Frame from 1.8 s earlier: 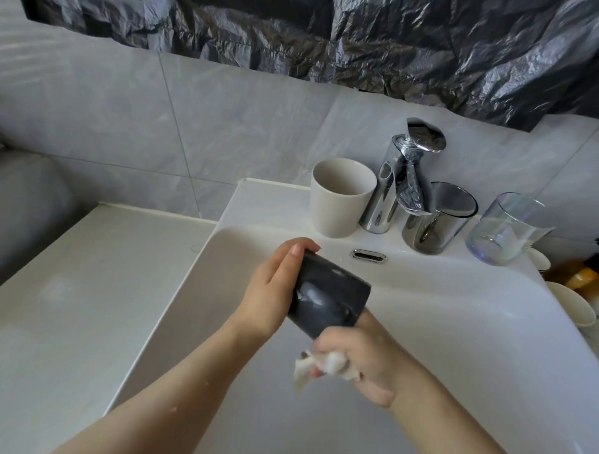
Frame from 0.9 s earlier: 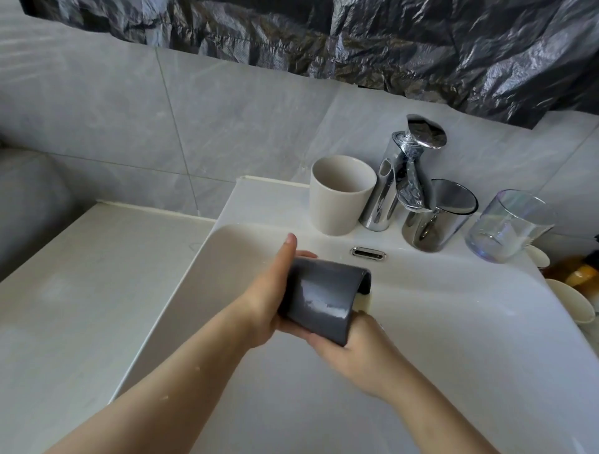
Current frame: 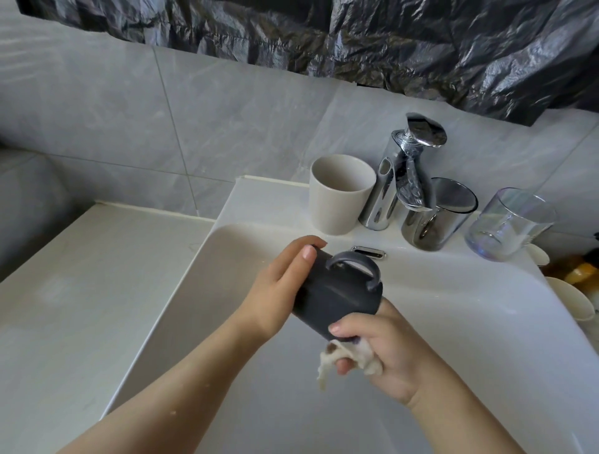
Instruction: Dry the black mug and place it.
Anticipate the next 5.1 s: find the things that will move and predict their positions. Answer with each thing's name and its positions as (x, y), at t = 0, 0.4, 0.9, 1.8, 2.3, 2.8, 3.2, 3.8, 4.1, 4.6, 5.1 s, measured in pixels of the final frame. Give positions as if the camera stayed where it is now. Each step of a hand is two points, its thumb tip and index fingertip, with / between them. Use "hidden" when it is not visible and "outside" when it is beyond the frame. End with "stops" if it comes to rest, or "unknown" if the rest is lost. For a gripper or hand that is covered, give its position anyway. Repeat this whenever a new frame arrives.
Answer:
black mug: (337, 292) (333, 295) (340, 297) (334, 324) (318, 274) (351, 271) (365, 287) (335, 280) (304, 272) (276, 259) (264, 249)
white spotted cloth: (349, 359) (340, 362) (355, 358) (389, 371) (348, 280) (359, 328) (353, 346) (396, 274) (330, 294) (334, 290) (308, 280)
left hand: (317, 242)/(331, 241) (311, 252)/(325, 242) (326, 269)/(337, 252) (326, 255)/(321, 287) (291, 240)/(280, 275) (303, 243)/(296, 282) (325, 254)/(317, 287) (297, 243)/(289, 276) (279, 259)/(276, 288) (247, 245)/(248, 275) (227, 236)/(223, 262)
right hand: (330, 340)/(304, 310) (332, 348)/(297, 298) (338, 326)/(310, 293) (362, 362)/(343, 334) (357, 277)/(328, 259) (372, 260)/(330, 263) (361, 294)/(343, 284) (411, 271)/(387, 273) (323, 328)/(299, 311) (321, 317)/(300, 304) (319, 255)/(316, 214)

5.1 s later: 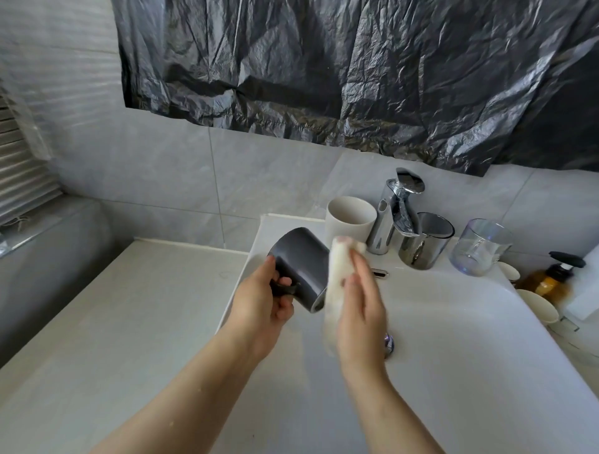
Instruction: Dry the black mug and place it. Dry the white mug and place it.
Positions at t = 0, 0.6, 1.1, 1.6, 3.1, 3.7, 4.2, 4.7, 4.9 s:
black mug: (303, 267) (262, 243) (171, 256) (199, 251) (207, 250) stops
white mug: (350, 221) (350, 221) (350, 221) (350, 221) (350, 221) (350, 221) (349, 231) (335, 273) (334, 290)
white spotted cloth: (339, 286) (310, 301) (202, 273) (209, 279) (340, 319) (380, 298) (379, 309) (374, 317) (376, 321)
left hand: (275, 258)/(278, 276) (231, 239)/(239, 259) (152, 246)/(148, 269) (184, 256)/(185, 268) (301, 264)/(303, 270) (359, 243)/(312, 222) (376, 242)/(339, 215) (349, 311)/(328, 245) (322, 316)/(343, 260)
right hand: (346, 268)/(342, 240) (317, 267)/(306, 273) (216, 245)/(205, 255) (223, 248)/(212, 258) (349, 294)/(343, 293) (384, 276)/(382, 275) (385, 287)/(381, 286) (382, 297)/(370, 291) (385, 301)/(372, 298)

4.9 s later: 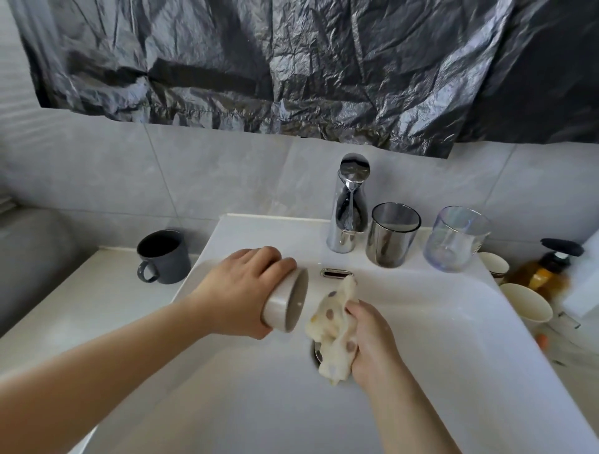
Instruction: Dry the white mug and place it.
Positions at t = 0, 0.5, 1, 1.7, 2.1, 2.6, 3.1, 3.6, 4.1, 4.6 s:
white mug: (281, 299) (279, 299) (286, 289) (288, 297) (278, 307) (268, 279) (282, 295) (287, 292) (262, 272) (292, 293)
white spotted cloth: (334, 330) (332, 331) (317, 264) (330, 340) (320, 356) (305, 326) (326, 337) (323, 329) (272, 323) (317, 350)
left hand: (266, 329)/(289, 263) (255, 313)/(294, 267) (301, 274)/(296, 259) (285, 283)/(291, 262) (279, 287)/(295, 281) (261, 268)/(286, 262) (276, 281)/(303, 282) (280, 277)/(293, 260) (255, 251)/(265, 253) (275, 268)/(302, 272)
right hand: (344, 307)/(330, 303) (344, 309)/(333, 311) (303, 284)/(303, 248) (329, 279)/(322, 280) (314, 306)/(311, 306) (300, 294)/(296, 279) (319, 275)/(317, 277) (334, 270)/(328, 290) (287, 280)/(278, 271) (319, 274)/(301, 293)

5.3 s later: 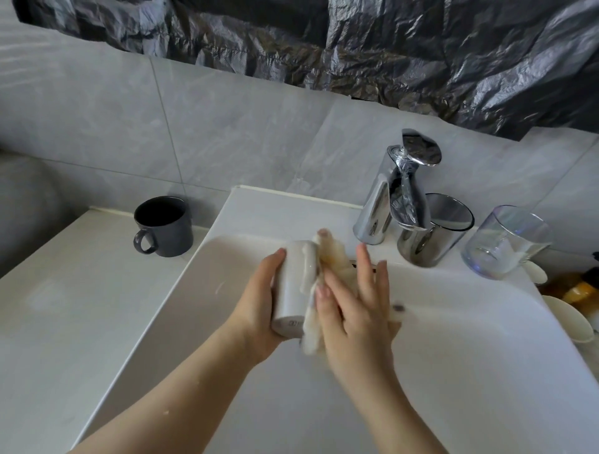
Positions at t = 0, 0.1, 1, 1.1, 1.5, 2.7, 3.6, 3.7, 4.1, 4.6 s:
white mug: (297, 289) (307, 292) (310, 297) (314, 299) (328, 302) (318, 288) (309, 296) (312, 294) (311, 294) (351, 304)
white spotted cloth: (329, 276) (333, 292) (326, 333) (335, 328) (352, 328) (317, 353) (320, 308) (321, 317) (322, 317) hidden
left hand: (293, 251)/(321, 268) (304, 251)/(323, 265) (316, 260)/(345, 276) (323, 261)/(339, 275) (331, 273)/(332, 270) (315, 267)/(317, 257) (323, 273)/(324, 271) (321, 272)/(329, 268) (316, 271)/(336, 272) (350, 298)/(334, 239)
right hand: (324, 291)/(318, 255) (337, 277)/(337, 239) (339, 268)/(344, 235) (347, 263)/(355, 237) (362, 265)/(350, 243) (337, 275)/(339, 250) (318, 299)/(324, 247) (331, 287)/(332, 244) (325, 291)/(339, 241) unknown

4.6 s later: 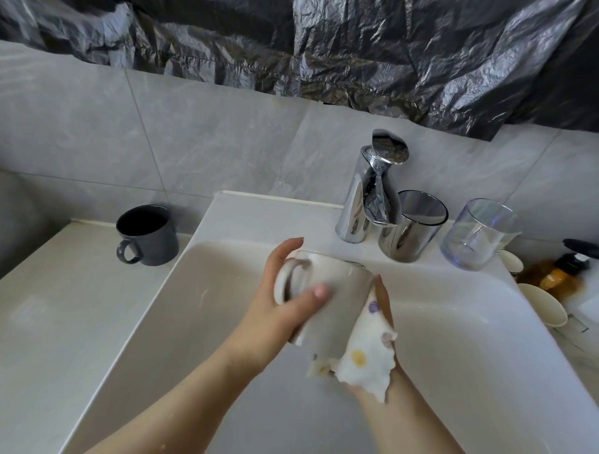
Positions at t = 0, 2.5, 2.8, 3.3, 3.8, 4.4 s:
white mug: (328, 302) (303, 294) (307, 284) (321, 297) (345, 330) (298, 301)
white spotted cloth: hidden (318, 313) (324, 307) (357, 308) (396, 339) (323, 365)
left hand: (325, 297)/(311, 240) (305, 254)/(326, 269) (298, 251)/(326, 265) (311, 254)/(336, 268) (341, 295)/(337, 280) (294, 255)/(322, 275)

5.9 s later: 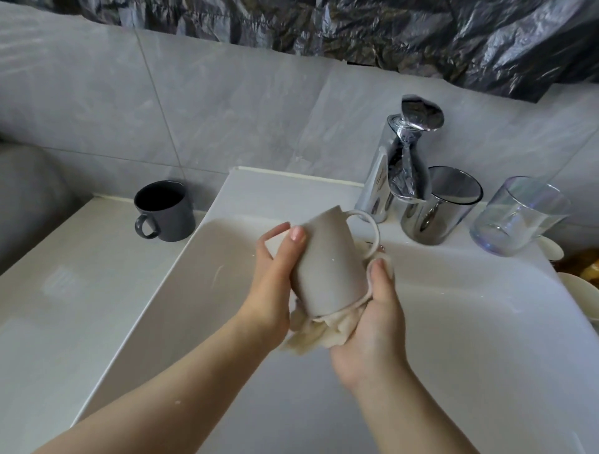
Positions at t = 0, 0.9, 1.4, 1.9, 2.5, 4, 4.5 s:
white mug: (328, 264) (334, 291) (326, 273) (306, 279) (309, 267) (321, 273) (321, 270)
white spotted cloth: (332, 323) (364, 334) (352, 303) (333, 317) (329, 302) (331, 343) (316, 307)
left hand: (305, 229)/(305, 227) (327, 285)/(336, 232) (323, 261)/(332, 252) (305, 236)/(328, 264) (307, 239)/(317, 252) (299, 224)/(316, 230) (305, 223)/(316, 243)
right hand: (371, 255)/(348, 243) (357, 261)/(331, 264) (375, 238)/(373, 213) (333, 249)/(346, 278) (315, 263)/(347, 258) (288, 331)/(284, 306) (300, 279)/(307, 293)

